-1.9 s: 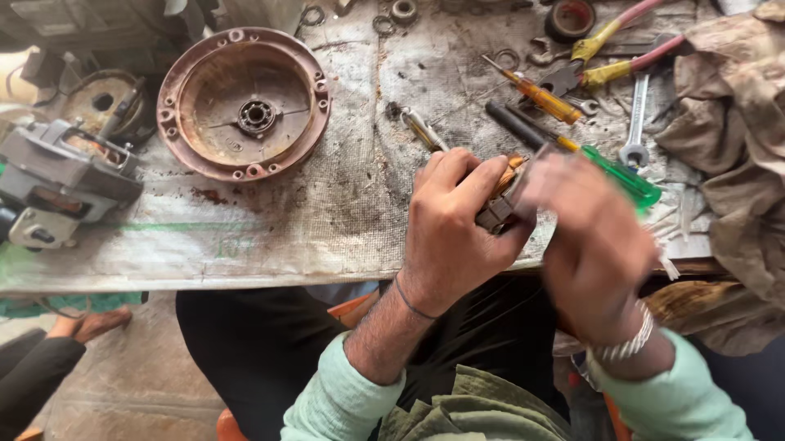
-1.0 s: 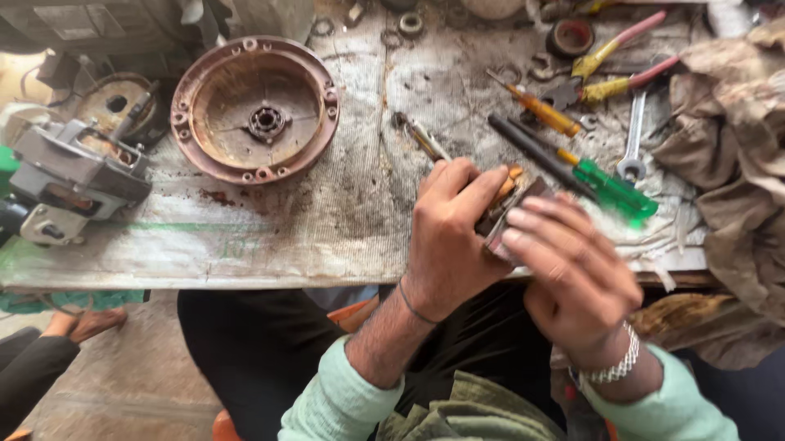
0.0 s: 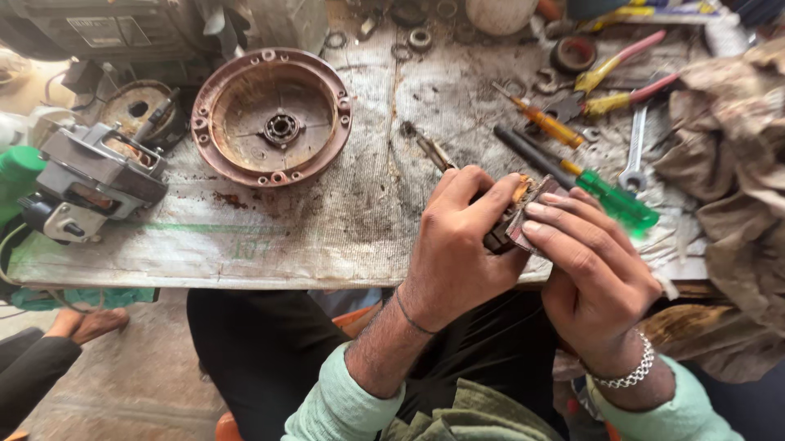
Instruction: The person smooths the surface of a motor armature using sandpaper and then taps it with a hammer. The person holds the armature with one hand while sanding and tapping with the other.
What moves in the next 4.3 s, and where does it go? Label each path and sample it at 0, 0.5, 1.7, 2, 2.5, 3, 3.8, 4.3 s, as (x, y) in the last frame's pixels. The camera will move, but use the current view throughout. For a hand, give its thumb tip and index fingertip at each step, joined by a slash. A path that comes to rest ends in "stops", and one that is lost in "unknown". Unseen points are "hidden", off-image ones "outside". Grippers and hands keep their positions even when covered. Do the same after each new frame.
motor armature with copper windings and shaft: (510, 214) (538, 214) (551, 203) (563, 205) (596, 220) (607, 217) (601, 213) (596, 208)
folded reddish-brown sandpaper: (531, 213) (562, 219) (588, 181) (600, 189) (636, 202) (654, 200) (635, 213) (635, 215)
left hand: (522, 237)/(517, 178) (553, 229)/(548, 178) (584, 219)/(560, 175) (590, 216)/(572, 172) (615, 227)/(605, 188) (630, 230)/(618, 184) (625, 223)/(611, 176) (612, 222)/(608, 172)
right hand: (558, 218)/(533, 215) (588, 221)/(560, 211) (607, 191)/(601, 181) (628, 210)/(606, 202) (661, 221)/(651, 211) (686, 214)/(666, 202) (669, 222)/(644, 220) (662, 211)/(638, 210)

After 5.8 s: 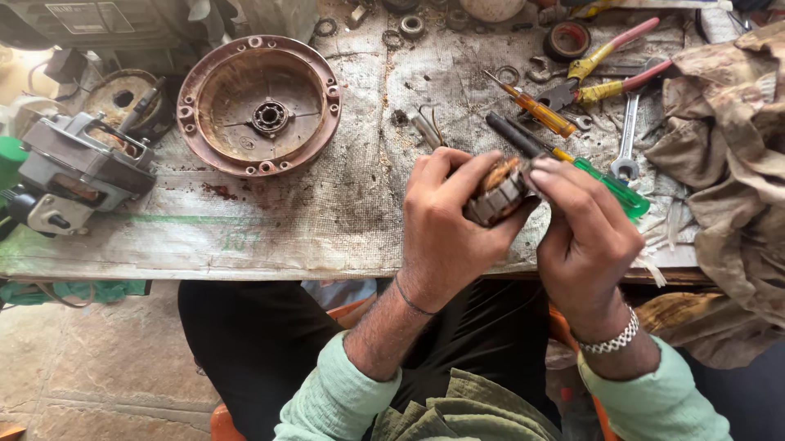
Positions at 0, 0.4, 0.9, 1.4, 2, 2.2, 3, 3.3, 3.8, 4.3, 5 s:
motor armature with copper windings and shaft: (497, 192) (500, 184) (514, 197) (527, 203) (534, 208) (531, 204) (521, 206) (514, 207) (506, 201) (519, 209) (550, 215)
folded reddish-brown sandpaper: (535, 176) (546, 169) (538, 184) (547, 212) (569, 190) (558, 199) (545, 209) (528, 226) (575, 173) (547, 212) (590, 188)
left hand: (528, 203)/(500, 156) (528, 195)/(500, 147) (527, 209)/(516, 165) (547, 224)/(532, 171) (554, 216)/(535, 172) (548, 216)/(535, 165) (531, 219)/(524, 170) (543, 223)/(524, 177) (534, 211)/(505, 159) (536, 219)/(527, 175) (572, 227)/(556, 182)
right hand: (556, 186)/(542, 174) (558, 173)/(548, 163) (576, 191)/(550, 181) (574, 217)/(549, 207) (583, 196)/(573, 193) (587, 220)/(565, 217) (585, 220)/(556, 212) (562, 221)/(536, 221) (585, 178)/(577, 174) (568, 227)/(538, 218) (612, 181)/(595, 168)

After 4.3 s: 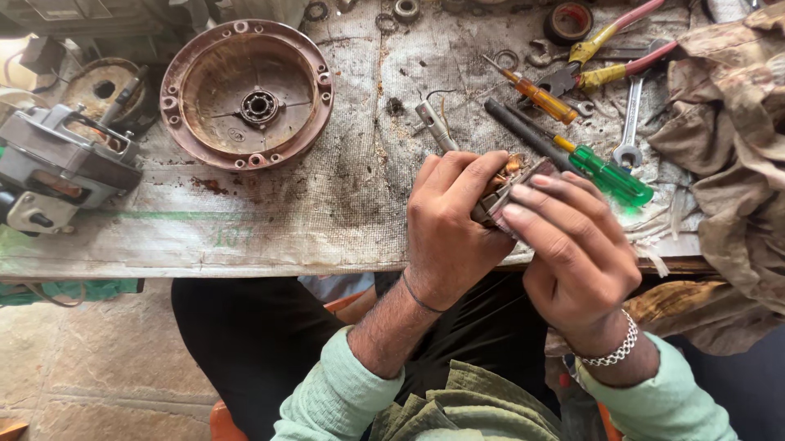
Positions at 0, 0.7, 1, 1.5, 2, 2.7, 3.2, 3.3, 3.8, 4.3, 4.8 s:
motor armature with copper windings and shaft: (498, 191) (529, 196) (532, 193) (516, 176) (524, 188) (530, 191) (478, 173) (467, 169) (417, 155) (427, 152) (415, 137)
folded reddish-brown sandpaper: (524, 194) (568, 169) (573, 175) (571, 160) (555, 171) (567, 182) (596, 127) stops
stained beige cloth rag: (725, 142) (725, 142) (725, 142) (725, 142) (725, 142) (725, 142) (725, 142) (782, 141) (713, 177) (706, 160) (680, 136)
left hand: (516, 201)/(505, 156) (552, 208)/(533, 163) (556, 209)/(533, 147) (547, 191)/(503, 153) (538, 198)/(518, 173) (544, 202)/(529, 172) (516, 181)/(468, 146) (503, 181)/(450, 143) (439, 168)/(369, 141) (453, 167)/(378, 135) (444, 154)/(371, 117)
right hand: (545, 209)/(514, 200) (590, 161)/(572, 147) (591, 175)/(584, 164) (581, 169)/(577, 156) (580, 184)/(570, 171) (600, 181)/(569, 168) (749, 155)/(783, 132) (731, 155)/(757, 129) (488, 249)/(465, 223) (483, 220)/(479, 210) (471, 203)/(471, 190)

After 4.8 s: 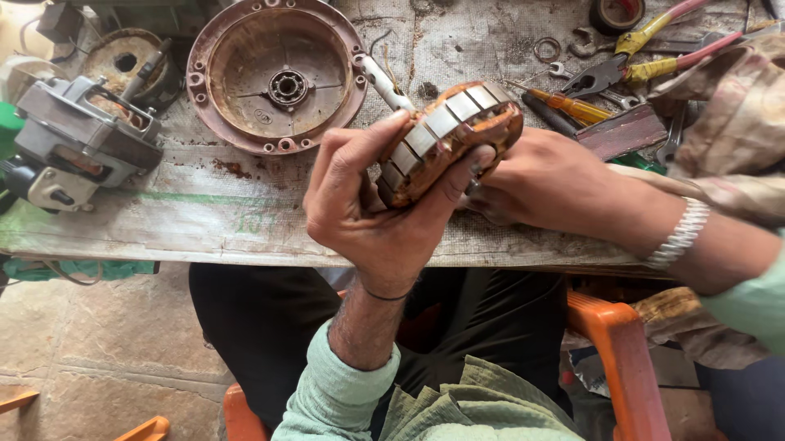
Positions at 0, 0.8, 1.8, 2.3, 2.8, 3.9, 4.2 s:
motor armature with copper windings and shaft: (446, 142) (453, 160) (436, 143) (433, 148) (442, 148) (495, 170) (517, 178)
stained beige cloth rag: (718, 153) (757, 151) (717, 132) (734, 145) (730, 146) (759, 167) (761, 182)
left hand: (474, 160)/(403, 120) (486, 176)/(414, 133) (469, 161)/(400, 123) (465, 165)/(394, 125) (474, 166)/(403, 125) (527, 192)/(476, 138) (547, 196)/(507, 146)
right hand: (489, 202)/(489, 190) (502, 154)/(511, 129) (507, 153)/(519, 122) (536, 183)/(553, 166) (525, 182)/(529, 152) (669, 115)/(662, 99) (677, 124)/(676, 95)

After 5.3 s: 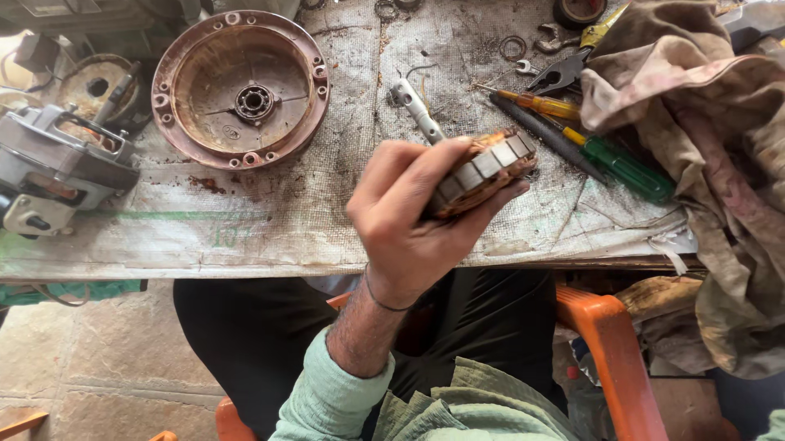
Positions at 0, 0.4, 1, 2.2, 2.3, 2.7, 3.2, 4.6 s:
motor armature with copper windings and shaft: (480, 173) (497, 185) (487, 183) (481, 177) (482, 177) (485, 178) (490, 176) (505, 186)
folded reddish-brown sandpaper: (591, 105) (591, 105) (591, 105) (607, 137) (606, 137) (601, 142) (569, 192) (558, 189)
stained beige cloth rag: (705, 141) (695, 77) (744, 131) (683, 75) stops
left hand: (511, 189)/(464, 143) (528, 202)/(495, 157) (512, 212)/(489, 155) (511, 200)/(476, 150) (513, 198)/(474, 152) (526, 200)/(476, 158) (516, 198)/(498, 136) (517, 203)/(512, 150)
right hand: (638, 147)/(653, 112) (619, 152)/(638, 108) (690, 118)/(717, 75) (634, 142)/(622, 135) (638, 139)/(624, 128) (607, 145)/(637, 123) (546, 168)/(552, 150) (535, 190)/(538, 181)

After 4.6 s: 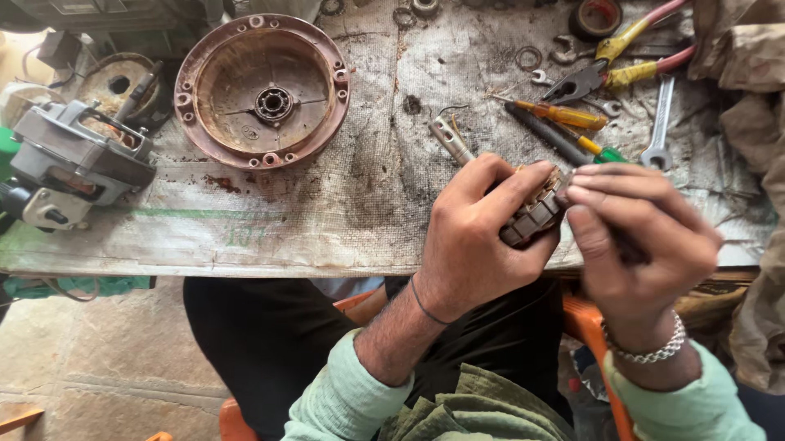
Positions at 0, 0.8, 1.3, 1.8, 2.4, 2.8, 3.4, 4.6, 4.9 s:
folded reddish-brown sandpaper: (595, 214) (602, 197) (612, 195) (598, 207) (577, 227) (586, 208) (563, 212) (580, 190) (565, 213)
left hand: (545, 223)/(543, 171) (554, 212)/(533, 158) (561, 220)/(541, 167) (559, 222)/(543, 167) (549, 222)/(538, 164) (548, 220)/(539, 159) (552, 225)/(548, 163) stops
right hand: (566, 211)/(570, 203) (578, 195)/(590, 172) (570, 202)/(613, 176) (558, 214)/(584, 203) (544, 227)/(559, 207) (552, 214)/(576, 187) (561, 228)/(568, 214) (575, 221)/(580, 209) (572, 214)/(578, 203)

